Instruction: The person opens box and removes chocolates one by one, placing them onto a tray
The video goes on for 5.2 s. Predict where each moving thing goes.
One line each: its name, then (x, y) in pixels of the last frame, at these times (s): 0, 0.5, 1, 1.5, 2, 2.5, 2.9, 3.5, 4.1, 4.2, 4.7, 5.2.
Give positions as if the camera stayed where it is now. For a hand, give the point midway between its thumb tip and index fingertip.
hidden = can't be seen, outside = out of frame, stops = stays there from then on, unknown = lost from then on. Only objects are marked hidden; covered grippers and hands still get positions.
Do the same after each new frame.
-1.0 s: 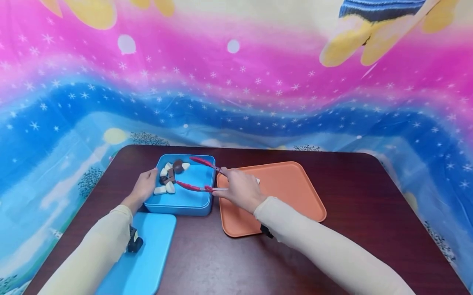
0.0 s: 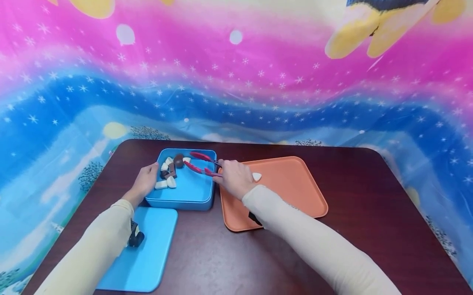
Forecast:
red-tipped metal tongs: (207, 166) (203, 167) (202, 165) (208, 165) (227, 173) (261, 182) (291, 187) (302, 190) (298, 184) (298, 184) (291, 177) (266, 177)
white heart-shaped chocolate: (186, 160) (186, 160) (186, 160) (186, 156) (198, 160) (229, 166) (258, 168) (273, 172) stops
right hand: (217, 171) (214, 176) (215, 177) (220, 170) (238, 181) (273, 190) (302, 195) (316, 197) (311, 191) (310, 191) (302, 182) (279, 188)

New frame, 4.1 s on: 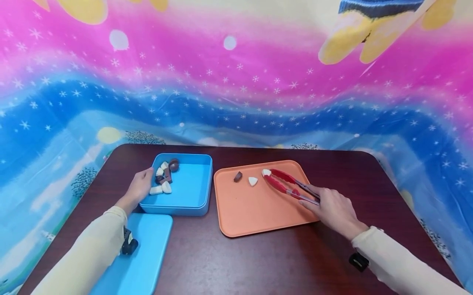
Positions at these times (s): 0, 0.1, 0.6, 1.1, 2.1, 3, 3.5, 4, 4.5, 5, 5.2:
red-tipped metal tongs: (293, 188) (293, 188) (287, 181) (262, 182) (221, 184) (195, 190) (194, 190) (195, 181) (196, 177) stops
right hand: (306, 195) (306, 194) (297, 186) (275, 192) (231, 193) (206, 198) (206, 196) (208, 190) (208, 187) (205, 185) (204, 184)

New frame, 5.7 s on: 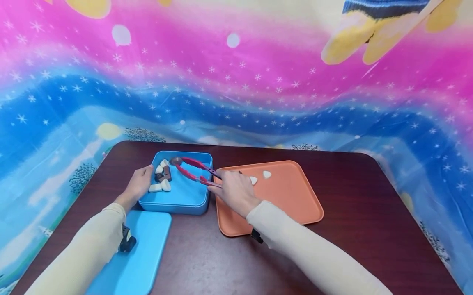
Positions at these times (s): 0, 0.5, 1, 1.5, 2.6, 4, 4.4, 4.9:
red-tipped metal tongs: (202, 174) (208, 181) (215, 181) (229, 189) (258, 203) (308, 203) (313, 200) (317, 199)
round dark chocolate: (177, 161) (178, 169) (184, 168) (196, 173) (223, 185) (278, 183) (284, 179) (288, 178)
right hand: (212, 183) (218, 190) (227, 191) (240, 198) (270, 212) (322, 214) (325, 210) (329, 209)

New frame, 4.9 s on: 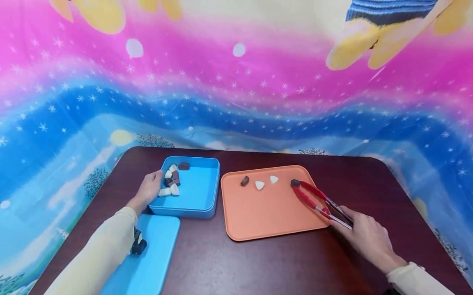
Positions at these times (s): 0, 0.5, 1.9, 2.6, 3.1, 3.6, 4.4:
red-tipped metal tongs: (325, 204) (325, 200) (282, 195) (259, 190) (238, 189) (221, 189) (205, 190)
right hand: (337, 214) (337, 211) (290, 201) (267, 196) (248, 198) (230, 196) (214, 197)

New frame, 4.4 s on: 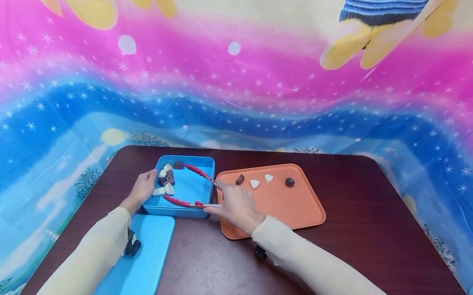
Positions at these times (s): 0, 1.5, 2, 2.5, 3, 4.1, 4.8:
red-tipped metal tongs: (200, 189) (192, 195) (198, 196) (214, 197) (234, 202) (262, 208) (263, 208)
white tapered chocolate: (169, 189) (168, 186) (171, 185) (185, 183) (202, 186) (233, 192) (236, 191)
right hand: (210, 196) (201, 201) (208, 202) (224, 203) (245, 209) (271, 215) (274, 215)

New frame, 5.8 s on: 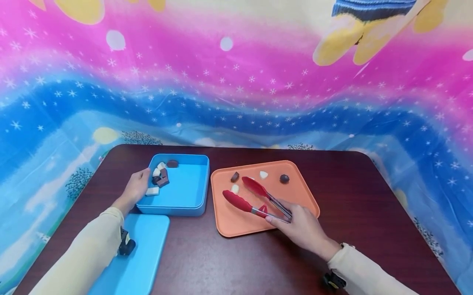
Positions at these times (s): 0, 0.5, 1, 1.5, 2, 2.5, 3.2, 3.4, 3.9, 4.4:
red-tipped metal tongs: (262, 202) (255, 198) (247, 192) (236, 185) (223, 180) (213, 176) (202, 173) (201, 173) (198, 170) (190, 172)
right hand: (273, 208) (268, 206) (259, 201) (247, 195) (231, 190) (223, 184) (211, 178) (209, 177) (207, 176) (201, 178)

